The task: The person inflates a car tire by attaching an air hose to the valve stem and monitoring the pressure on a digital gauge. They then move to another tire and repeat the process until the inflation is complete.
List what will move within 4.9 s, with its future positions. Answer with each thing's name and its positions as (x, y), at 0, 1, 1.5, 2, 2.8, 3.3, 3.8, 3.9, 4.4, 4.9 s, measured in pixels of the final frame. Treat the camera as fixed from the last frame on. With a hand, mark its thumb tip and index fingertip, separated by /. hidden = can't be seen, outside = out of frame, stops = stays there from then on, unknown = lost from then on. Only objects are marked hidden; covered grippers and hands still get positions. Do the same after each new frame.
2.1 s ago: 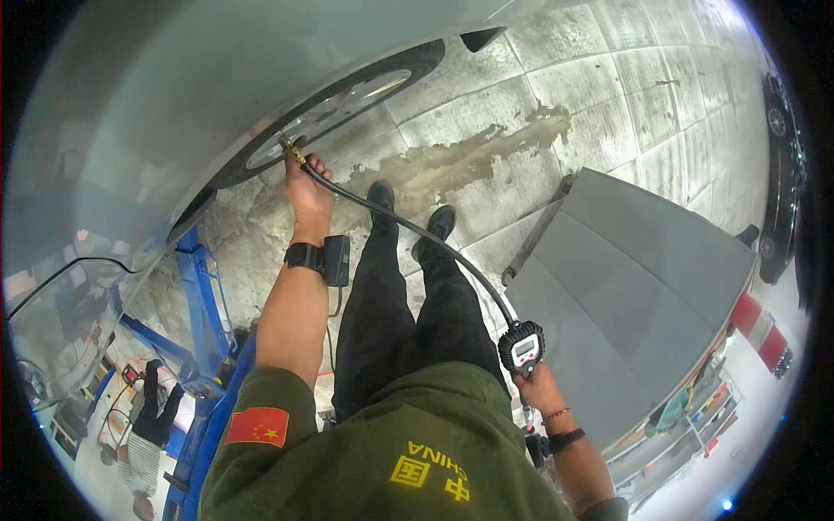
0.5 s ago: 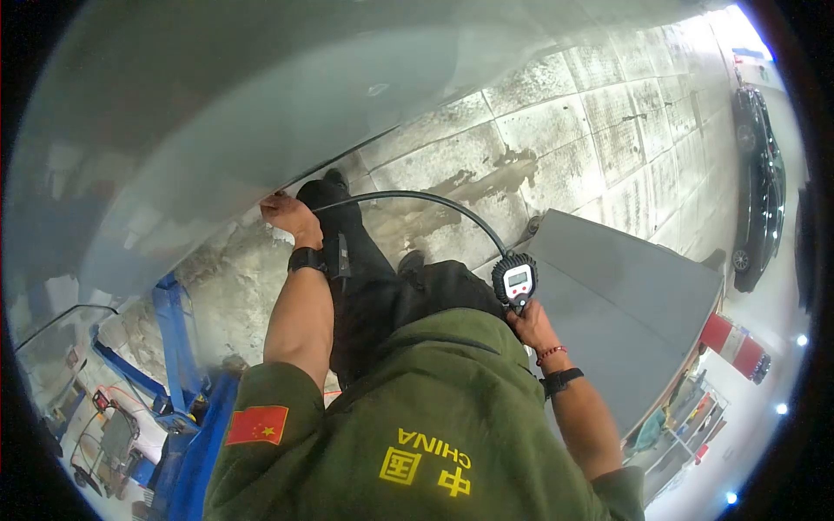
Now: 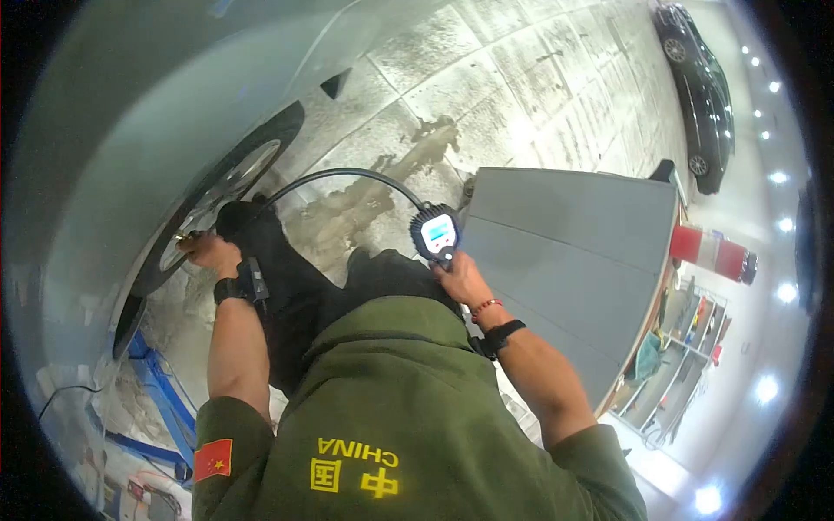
digital tire inflator gauge with black hose: (437, 233) (436, 241) (442, 270) (434, 263) (430, 267) stops
left hand: (217, 245)/(192, 235) (218, 251)/(199, 244) (207, 244)/(187, 239) (203, 253)/(184, 242) (208, 254)/(191, 237) (207, 259)/(183, 236) (210, 261)/(193, 240) (210, 259)/(191, 239) (211, 258)/(201, 248) (212, 245)/(188, 245)
right hand: (437, 272)/(441, 263) (432, 275)/(439, 265) (444, 290)/(449, 297) (439, 287)/(439, 284) stops

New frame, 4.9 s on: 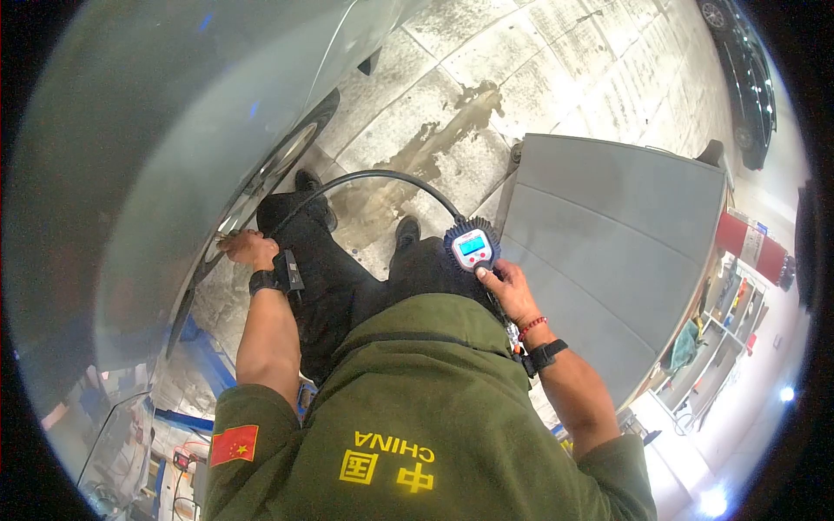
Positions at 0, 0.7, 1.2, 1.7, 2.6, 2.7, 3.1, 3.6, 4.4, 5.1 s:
digital tire inflator gauge with black hose: (472, 246) (473, 245) (472, 245) (475, 249) (473, 246) (473, 248) (477, 262) (478, 264) (523, 297) (521, 289)
left hand: (257, 233)/(232, 235) (253, 240)/(238, 240) (260, 244)/(238, 234) (255, 242)/(235, 237) (257, 234)/(234, 237) (258, 232)/(235, 237) (255, 236)/(236, 234) (264, 225)/(246, 224) (255, 258)/(256, 247) (219, 245)/(227, 230)
right hand: (479, 272)/(483, 271) (477, 270)/(483, 275) (479, 270)/(483, 275) (474, 270)/(481, 267) (481, 272)/(479, 268) (482, 273)/(484, 270) (467, 293)/(480, 270) (475, 298)/(479, 276) (507, 328)/(509, 325) (502, 321)/(504, 319)

